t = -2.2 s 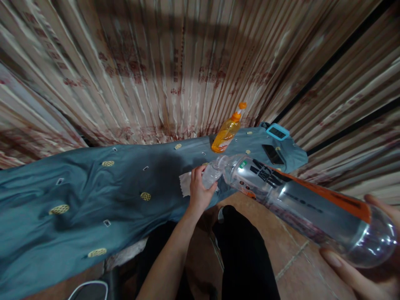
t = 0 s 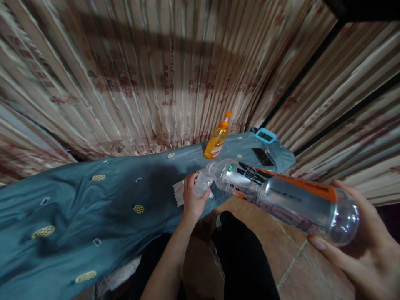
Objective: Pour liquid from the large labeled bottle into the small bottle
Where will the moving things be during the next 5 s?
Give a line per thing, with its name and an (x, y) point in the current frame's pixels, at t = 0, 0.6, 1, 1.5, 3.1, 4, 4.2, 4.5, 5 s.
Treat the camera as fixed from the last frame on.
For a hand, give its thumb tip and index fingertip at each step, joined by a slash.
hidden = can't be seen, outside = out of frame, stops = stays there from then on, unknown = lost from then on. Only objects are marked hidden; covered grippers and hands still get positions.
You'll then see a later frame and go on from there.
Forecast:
large clear bottle with orange and silver label: (280, 197) (280, 196) (280, 196) (284, 195) (287, 190) stops
right hand: (299, 229)/(336, 182) (298, 232)/(336, 183) (299, 229)/(336, 183) (303, 230)/(343, 181) (305, 227)/(343, 172) (305, 229)/(344, 172) (305, 228)/(346, 171) (303, 229)/(342, 170) (306, 227)/(343, 168)

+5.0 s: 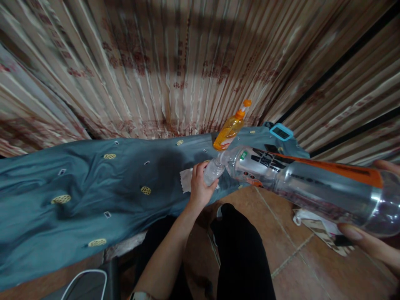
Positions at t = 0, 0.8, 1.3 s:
right hand: (323, 221)/(381, 163) (331, 216)/(386, 157) (336, 217)/(377, 151)

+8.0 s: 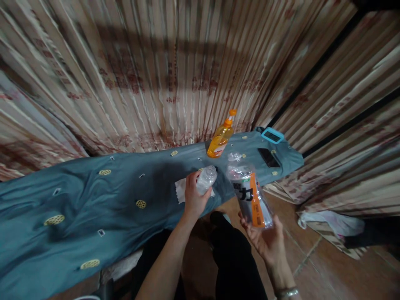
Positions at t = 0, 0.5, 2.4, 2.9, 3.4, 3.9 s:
large clear bottle with orange and silver label: (249, 196) (244, 194) (145, 176) stops
small black bottle cap: hidden hidden (217, 172) (212, 171) (220, 156) (208, 167)
left hand: (206, 187)/(202, 175) (208, 188)/(201, 173) (158, 185)/(120, 173) (212, 196)/(194, 173) (205, 184)/(196, 170) (206, 187)/(199, 171)
right hand: (269, 210)/(248, 208) (260, 220)/(233, 211) (230, 195)/(224, 190) (205, 173)/(207, 167) (216, 164)/(213, 156) (210, 173)/(202, 170)

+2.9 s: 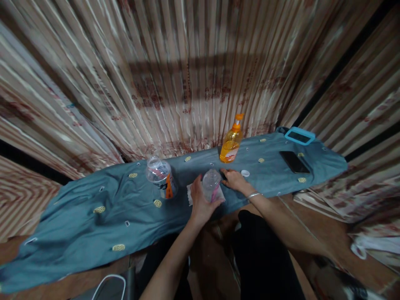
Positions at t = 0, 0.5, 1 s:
small black bottle cap: (223, 175) (223, 160) (210, 170)
left hand: (220, 200)/(202, 177) (213, 188)/(205, 174) (215, 190)/(208, 175)
right hand: (216, 177)/(219, 172) (221, 168)/(220, 160) (213, 176)/(207, 174)

